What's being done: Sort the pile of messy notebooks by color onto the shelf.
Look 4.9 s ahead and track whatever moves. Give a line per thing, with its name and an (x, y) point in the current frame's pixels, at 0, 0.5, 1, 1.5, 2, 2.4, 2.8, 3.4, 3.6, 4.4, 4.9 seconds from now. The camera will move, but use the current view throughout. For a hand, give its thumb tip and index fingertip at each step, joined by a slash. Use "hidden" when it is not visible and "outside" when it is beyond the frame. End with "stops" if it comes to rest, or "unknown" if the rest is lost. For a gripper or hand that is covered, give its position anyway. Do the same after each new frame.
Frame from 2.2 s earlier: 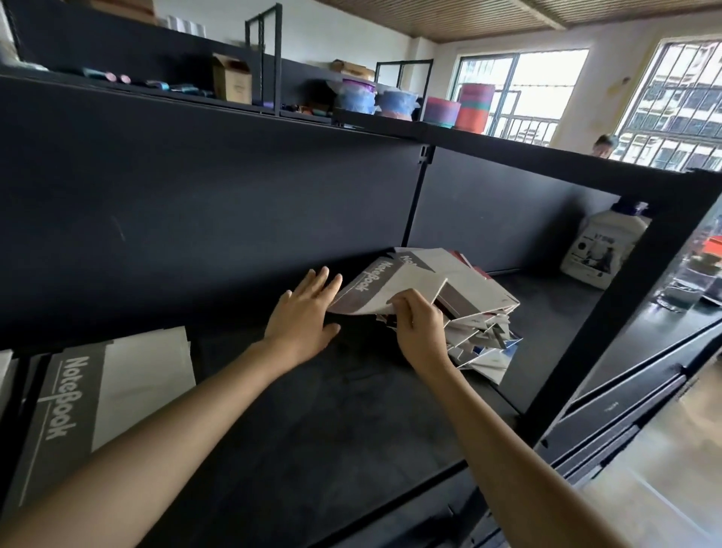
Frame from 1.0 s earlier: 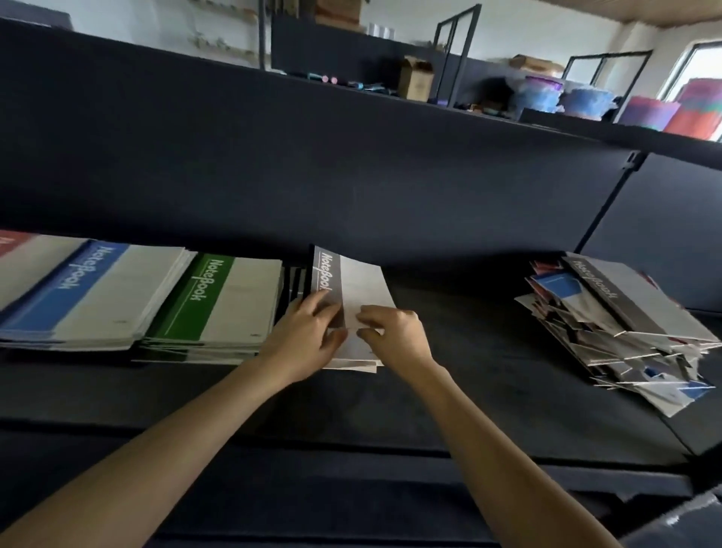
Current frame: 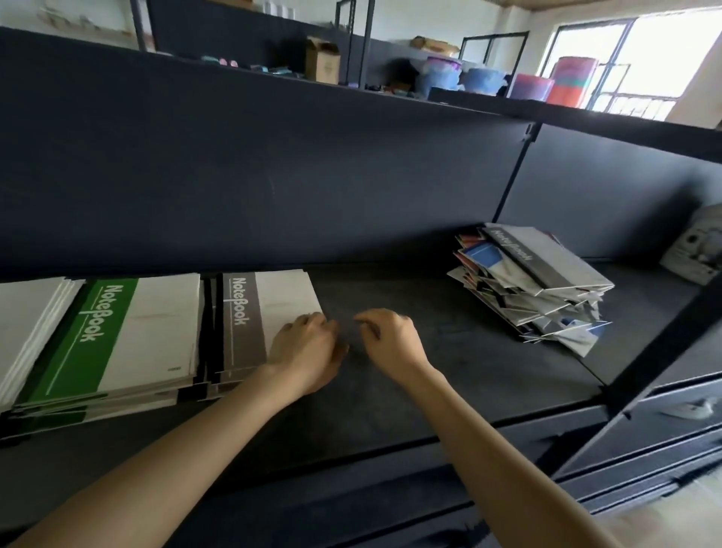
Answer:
gray-striped notebook: (546, 258) (546, 258) (544, 259) (549, 259) (540, 269) (537, 273) (536, 274) (524, 276) (509, 281) (501, 281) (467, 264)
messy pile of notebooks: (532, 292) (532, 292) (538, 292) (539, 289) (537, 287) (535, 291) (532, 291) (518, 295) (505, 300) (507, 317) (507, 317)
left hand: (346, 338)/(337, 329) (485, 313)/(468, 294) (527, 293)/(510, 303) (543, 273)/(515, 297) (524, 299)/(507, 302) (517, 283)/(500, 303) (518, 291)/(504, 304) (496, 286)/(471, 305) (479, 295)/(455, 312) (466, 294)/(452, 275) (437, 287)/(430, 255)
right hand: (367, 325)/(355, 317) (522, 288)/(528, 269) (584, 314)/(592, 329) (567, 312)/(564, 312) (558, 315)/(556, 317) (563, 338)/(565, 331) (551, 335)/(563, 329) (528, 341)/(545, 334) (518, 348)/(532, 347) (566, 312)/(567, 302) (523, 297)/(514, 267)

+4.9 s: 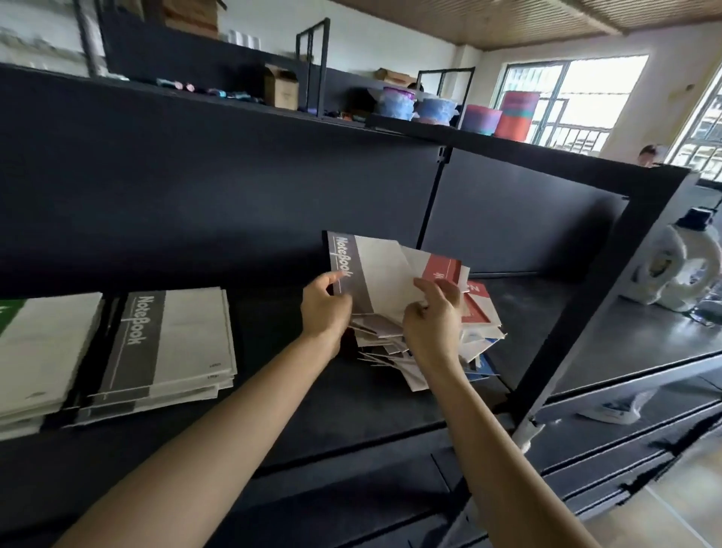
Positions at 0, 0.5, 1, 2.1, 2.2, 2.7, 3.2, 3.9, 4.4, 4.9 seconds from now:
gray-striped notebook: (376, 277) (224, 300) (178, 335) stops
red-striped notebook: (431, 269) (431, 269) (431, 269) (409, 281) (410, 282) (425, 290) (393, 278) (206, 287) outside outside
left hand: (341, 300)/(338, 268) (191, 338)/(193, 295) (137, 370)/(149, 340) (390, 295)/(379, 284) (393, 295)/(384, 289) (412, 319)/(409, 304) (367, 302)/(374, 289) outside/(80, 292) outside outside
right hand: (420, 307)/(414, 279) (238, 340)/(234, 327) (199, 355)/(206, 377) (428, 306)/(435, 302) (434, 303)/(438, 302) (459, 307)/(467, 291) (434, 292)/(436, 285) (243, 299)/(237, 292) outside outside

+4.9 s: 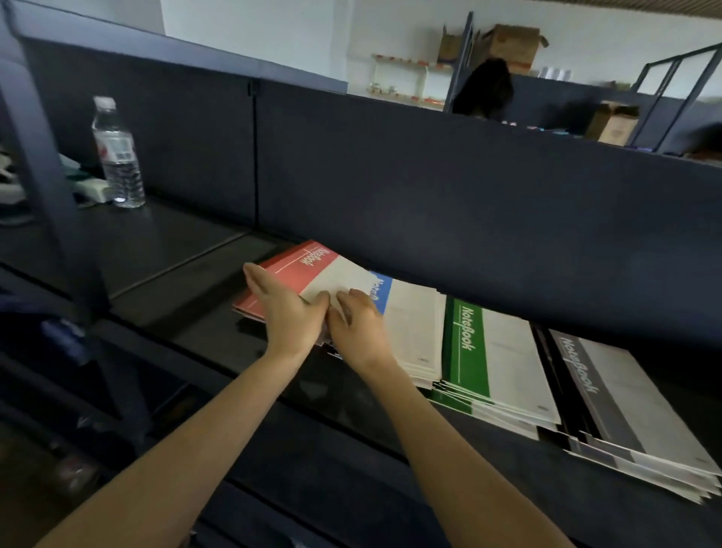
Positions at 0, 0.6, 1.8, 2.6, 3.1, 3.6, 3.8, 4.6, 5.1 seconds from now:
red-striped notebook: (319, 282) (310, 288) hidden (299, 282) stops
blue-striped notebook: hidden hidden outside (712, 366) (523, 324) (398, 317) (405, 319) (393, 316) (393, 316)
left hand: (328, 291)/(249, 264) (295, 311)/(284, 304) outside (666, 334)/(693, 343) (485, 336)/(479, 305) (376, 332)/(364, 318) (401, 342)/(391, 320) outside outside
right hand: (333, 307)/(328, 310) (307, 314)/(314, 316) outside outside (556, 375)/(545, 376) (410, 352)/(412, 362) (429, 347)/(429, 364) outside outside

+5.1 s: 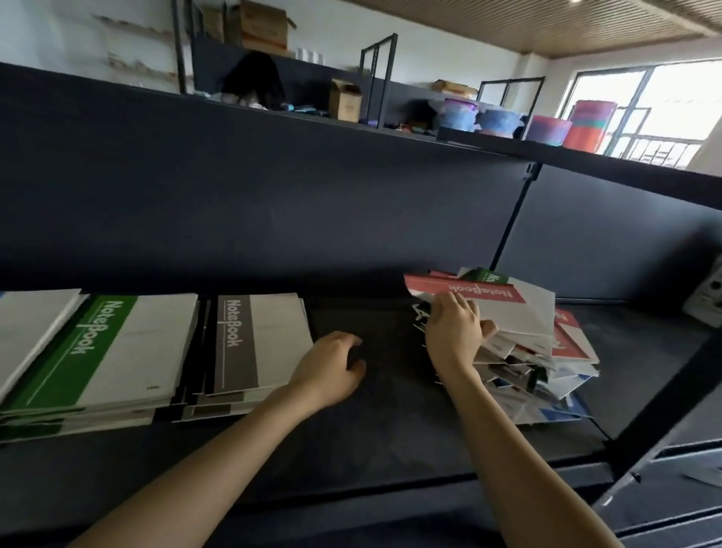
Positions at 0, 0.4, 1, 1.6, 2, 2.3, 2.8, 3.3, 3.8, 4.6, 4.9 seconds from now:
red-striped notebook: (479, 305) (312, 301) (88, 299) outside outside outside stops
green-striped notebook: (517, 289) (517, 289) (517, 289) (517, 289) (517, 289) (517, 289) (517, 289) (517, 289) (503, 313) (506, 302) (494, 302)
left hand: (368, 355)/(363, 331) (255, 279)/(271, 295) outside outside outside outside (237, 381)/(253, 355) (417, 351)/(420, 332) (476, 348)/(464, 310) (474, 322)/(459, 288) (458, 288)/(444, 284)
right hand: (444, 304)/(437, 304) (338, 294)/(326, 287) (28, 342)/(22, 335) outside outside outside/(12, 366) (258, 371)/(268, 347) (453, 342)/(454, 321) (495, 338)/(504, 323) (517, 335)/(515, 323) (501, 332)/(500, 323)

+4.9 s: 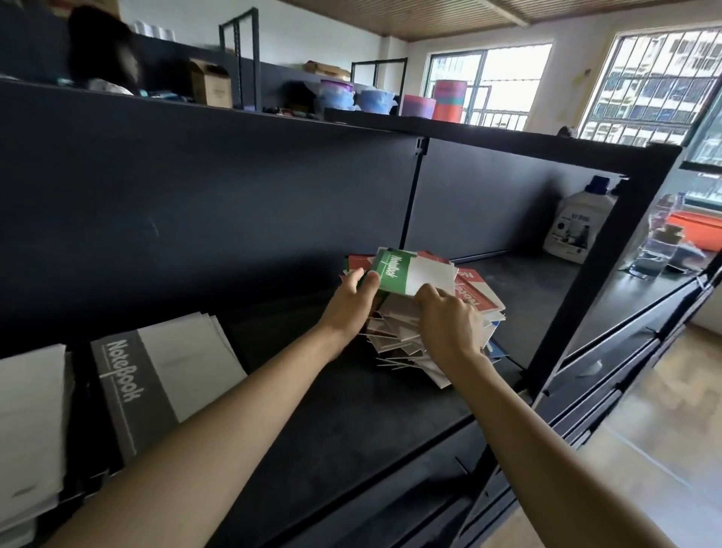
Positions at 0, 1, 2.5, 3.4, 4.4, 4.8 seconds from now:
green-striped notebook: (413, 275) (27, 392) outside outside hidden hidden
green-striped notebook: (374, 282) (374, 282) (404, 284) (300, 301) outside outside
left hand: (383, 268)/(367, 267) outside (350, 347)/(341, 324) (256, 331)/(269, 307) outside outside
right hand: (429, 301)/(425, 293) outside (396, 321)/(401, 296) (326, 355)/(302, 316) outside outside

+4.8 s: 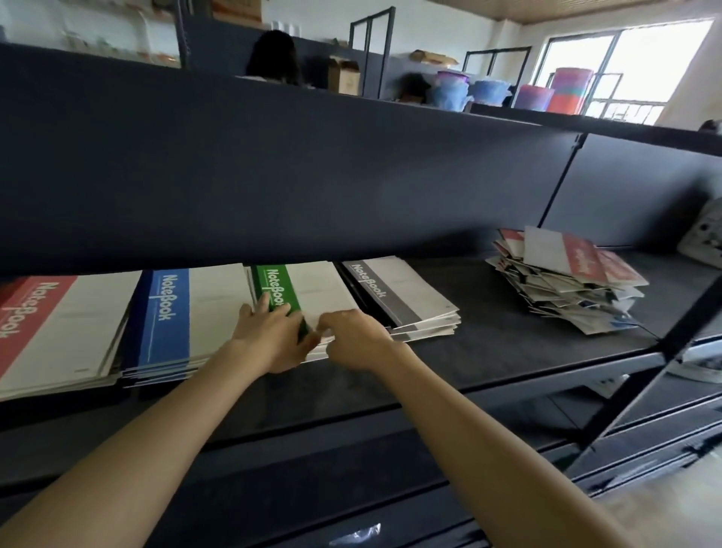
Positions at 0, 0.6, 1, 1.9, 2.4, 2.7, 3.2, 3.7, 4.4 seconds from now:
red-striped notebook: (564, 254) (564, 254) (567, 253) (569, 253) (553, 232) (515, 246) (505, 280) (452, 268) (321, 279)
left hand: (318, 328)/(299, 329) (485, 303)/(466, 290) (506, 298)/(486, 288) (502, 307)/(486, 290) (493, 272)/(477, 279) (453, 263)/(485, 282) (475, 290)/(484, 285) (446, 285)/(434, 259) (289, 292)/(284, 264)
right hand: (337, 342)/(321, 327) (524, 317)/(507, 299) (546, 270)/(543, 255) (550, 259)/(544, 257) (611, 230)/(609, 240) (582, 248)/(585, 257) (546, 254)/(532, 254) (474, 295)/(465, 259) (333, 326)/(312, 296)

